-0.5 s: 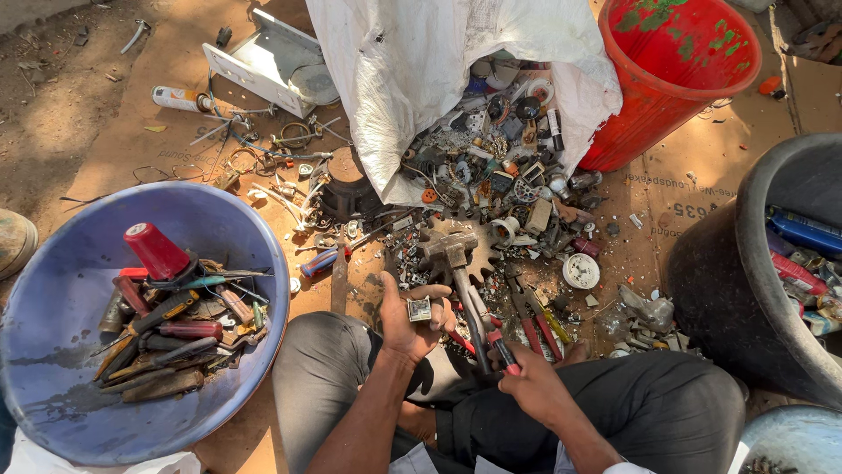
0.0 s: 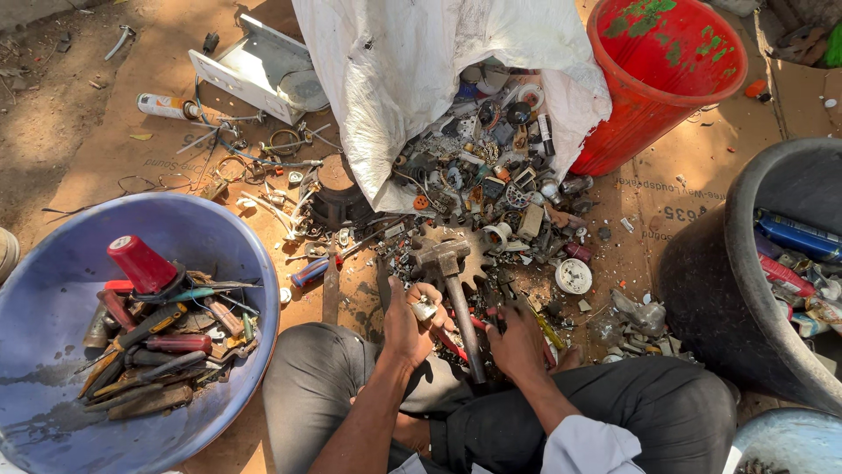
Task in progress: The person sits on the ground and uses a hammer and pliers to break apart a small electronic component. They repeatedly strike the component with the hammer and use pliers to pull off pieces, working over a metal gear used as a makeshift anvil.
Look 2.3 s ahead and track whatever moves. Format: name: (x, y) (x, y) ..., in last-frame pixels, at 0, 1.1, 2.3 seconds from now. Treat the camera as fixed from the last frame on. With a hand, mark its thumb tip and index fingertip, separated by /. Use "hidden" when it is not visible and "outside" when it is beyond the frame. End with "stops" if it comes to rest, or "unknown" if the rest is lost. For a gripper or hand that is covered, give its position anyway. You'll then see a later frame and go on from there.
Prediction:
small square electronic component: (422, 309) (421, 282) (418, 271)
left hand: (386, 277)/(437, 296) (424, 289)/(411, 275) (405, 285)/(415, 267)
right hand: (487, 324)/(498, 310) (459, 305)/(463, 310) (464, 317)/(475, 288)

